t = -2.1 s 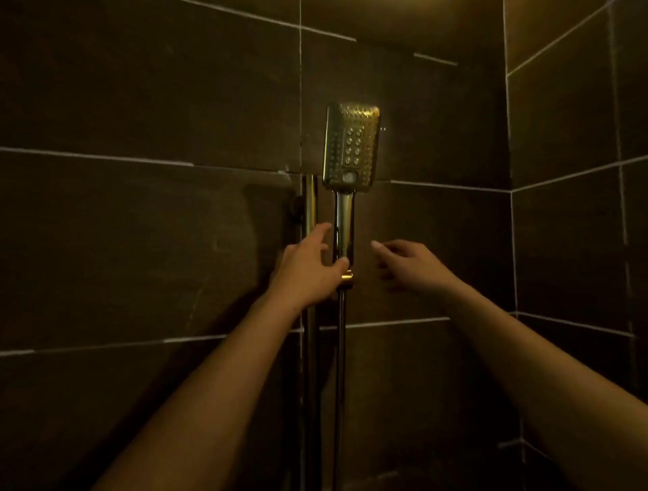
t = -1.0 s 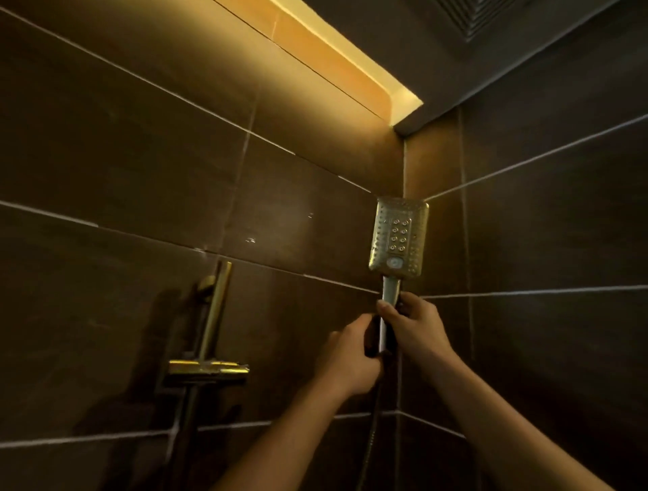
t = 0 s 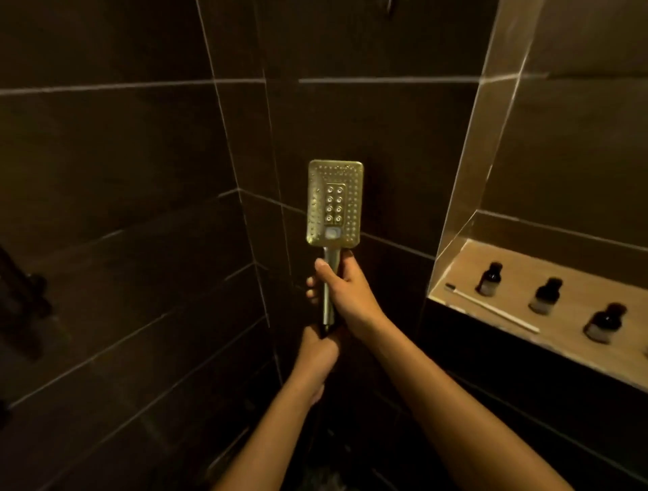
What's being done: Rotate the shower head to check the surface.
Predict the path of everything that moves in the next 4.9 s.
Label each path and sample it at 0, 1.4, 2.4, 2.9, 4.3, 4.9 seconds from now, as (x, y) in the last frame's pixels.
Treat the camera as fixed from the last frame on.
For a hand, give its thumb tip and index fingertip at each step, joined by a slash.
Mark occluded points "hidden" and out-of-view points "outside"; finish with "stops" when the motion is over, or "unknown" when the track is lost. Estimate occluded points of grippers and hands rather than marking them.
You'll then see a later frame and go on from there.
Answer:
chrome rectangular shower head: (333, 232) (214, 297) (202, 293) (222, 298) (178, 297) (159, 296)
metal shower hose: (320, 405) (242, 464) (238, 482) (240, 484) (237, 479) (227, 483)
left hand: (351, 324)/(348, 317) (266, 399)/(256, 404) (251, 371)/(244, 373) (253, 374)/(240, 378) (249, 367)/(243, 366) (247, 373)/(248, 370)
right hand: (317, 263)/(320, 253) (232, 324)/(229, 319) (214, 324)/(236, 313) (225, 327)/(241, 307) (201, 327)/(199, 316) (197, 328)/(194, 321)

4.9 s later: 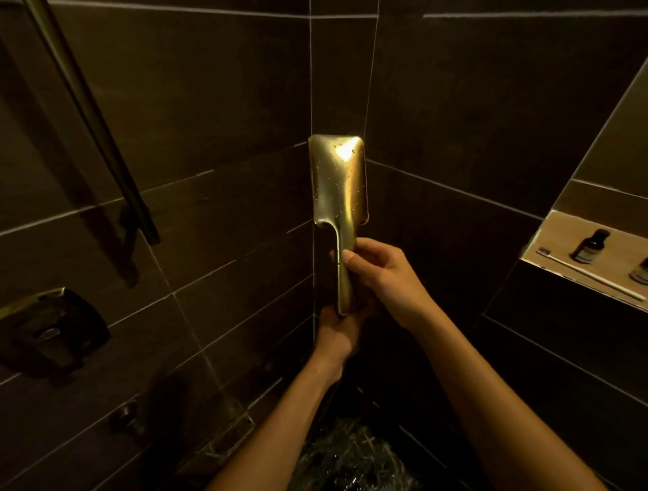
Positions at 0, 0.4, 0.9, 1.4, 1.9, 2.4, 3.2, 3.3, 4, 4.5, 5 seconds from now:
chrome rectangular shower head: (343, 211) (349, 210) (341, 212) (350, 215) (363, 209) (361, 210) (339, 211) (337, 215) (363, 217) (366, 222) (363, 217)
metal shower hose: (329, 403) (327, 405) (325, 406) (320, 406) (326, 403) (325, 400) (317, 402) (321, 400) (328, 405) (325, 413) (321, 415)
left hand: (370, 304)/(368, 302) (365, 301)/(357, 307) (364, 303)/(348, 309) (367, 309)/(357, 311) (365, 296)/(350, 297) (370, 301)/(354, 305) (366, 297)/(353, 302) (360, 310)/(344, 308) (369, 312)/(361, 309) (364, 310)/(350, 319) (367, 313)/(354, 323)
right hand: (343, 254)/(334, 247) (337, 256)/(339, 252) (340, 258)/(346, 232) (348, 262)/(339, 245) (331, 255)/(350, 235) (347, 242)/(341, 258) (334, 257)/(339, 234) (341, 263)/(331, 241) (349, 260)/(337, 246) (338, 268)/(331, 244) (354, 269)/(343, 243)

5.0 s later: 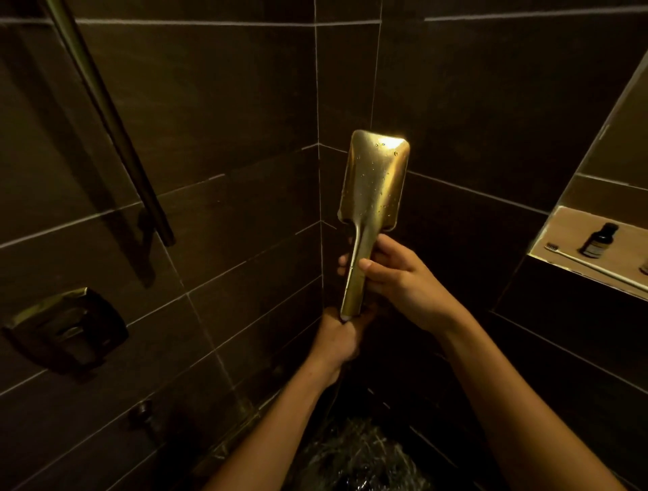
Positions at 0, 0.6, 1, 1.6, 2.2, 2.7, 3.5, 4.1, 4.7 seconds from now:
chrome rectangular shower head: (369, 214) (365, 215) (356, 212) (361, 197) (364, 183) (348, 158) (270, 82) (264, 93) (259, 105)
metal shower hose: (332, 405) (331, 404) (328, 395) (307, 358) (284, 333) (287, 300) (139, 42) outside (37, 6)
left hand: (375, 307)/(363, 316) (372, 303)/(366, 312) (370, 294)/(360, 312) (356, 284)/(347, 291) (317, 265)/(324, 242) (303, 217)/(301, 205) outside outside outside
right hand: (361, 264)/(350, 238) (344, 256)/(347, 246) (353, 256)/(346, 229) (354, 222)/(347, 210) (358, 206)/(352, 194) (344, 185)/(340, 168) (262, 120)/(258, 108) (256, 126)/(251, 114) (247, 139)/(244, 128)

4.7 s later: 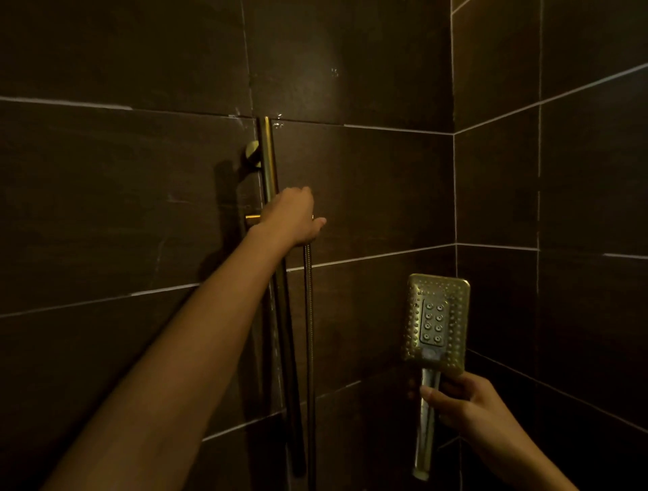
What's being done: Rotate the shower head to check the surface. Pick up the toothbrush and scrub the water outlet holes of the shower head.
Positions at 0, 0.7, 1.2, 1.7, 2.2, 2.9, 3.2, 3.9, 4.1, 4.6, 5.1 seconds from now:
chrome rectangular shower head: (432, 354) (525, 390) outside outside outside outside outside outside outside outside outside
metal shower hose: (310, 359) outside stops
left hand: (324, 220)/(305, 201) (437, 357)/(426, 343) outside outside outside outside outside outside outside outside outside
right hand: (419, 393)/(414, 376) (515, 437)/(502, 414) outside outside outside outside outside outside outside outside outside

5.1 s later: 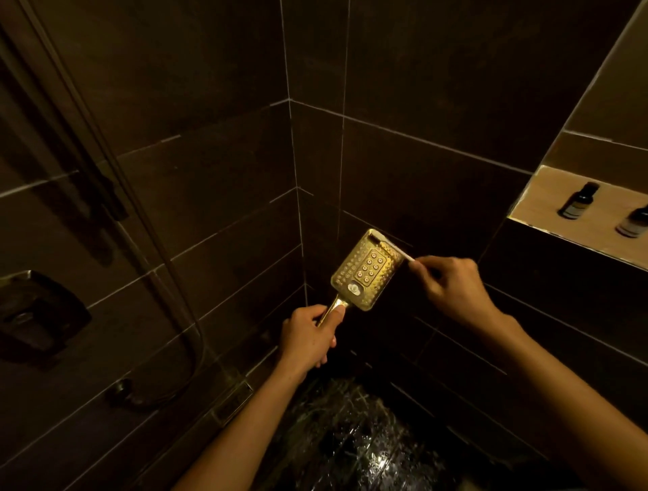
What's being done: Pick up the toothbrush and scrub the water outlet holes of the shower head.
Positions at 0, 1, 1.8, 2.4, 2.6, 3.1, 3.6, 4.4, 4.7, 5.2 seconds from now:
chrome rectangular shower head: (356, 288) (348, 289) (344, 284) (344, 287) stops
white toothbrush: (409, 258) (382, 279) (398, 260) (397, 267) (383, 296) (402, 274) (414, 268) (415, 277) (423, 277) (401, 318)
left hand: (341, 305)/(342, 320) (334, 308)/(337, 320) (331, 304)/(334, 319) (331, 307)/(335, 322) (332, 310)/(335, 325) (332, 312)/(334, 327) (333, 312)/(333, 332) (335, 315)/(333, 334) (337, 314)/(337, 333) (339, 312)/(342, 330)
right hand: (412, 262)/(405, 260) (386, 281)/(380, 287) (399, 263)/(396, 271) (401, 272)/(393, 275) (386, 300)/(382, 304) (407, 279)/(401, 282) (418, 274)/(412, 277) (419, 283)/(414, 288) (428, 283)/(424, 289) (406, 323)/(402, 329)

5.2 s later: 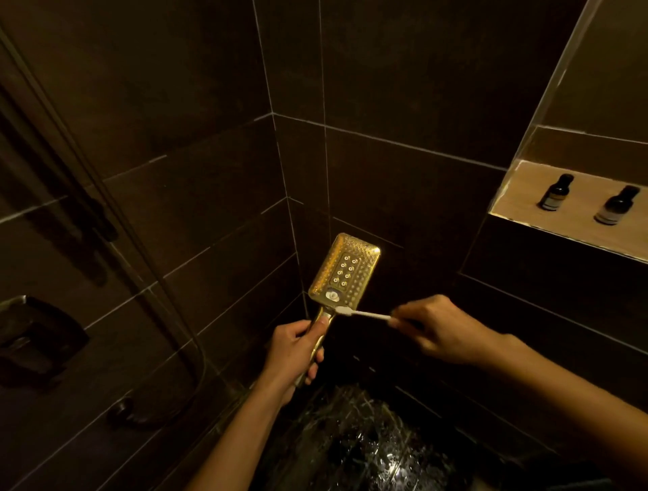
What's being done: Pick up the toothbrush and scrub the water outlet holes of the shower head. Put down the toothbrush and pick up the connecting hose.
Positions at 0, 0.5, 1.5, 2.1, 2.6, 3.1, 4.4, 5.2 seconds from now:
chrome rectangular shower head: (334, 295) (333, 292) (332, 289) (338, 290) (338, 292) (332, 292) (410, 284) (468, 284)
white toothbrush: (386, 318) (388, 305) (389, 287) (402, 257) (388, 273) (367, 280) (510, 234) (558, 223)
left hand: (326, 316)/(330, 333) (327, 316)/(331, 332) (323, 312)/(329, 327) (329, 312)/(333, 329) (328, 313)/(332, 330) (322, 314)/(326, 332) (406, 309)/(409, 330) (468, 309)/(471, 333)
right hand: (391, 323)/(388, 328) (393, 309)/(388, 313) (395, 291)/(393, 296) (405, 264)/(401, 268) (393, 278)/(389, 282) (371, 285)/(372, 293) (519, 240)/(508, 232) (562, 228)/(557, 221)

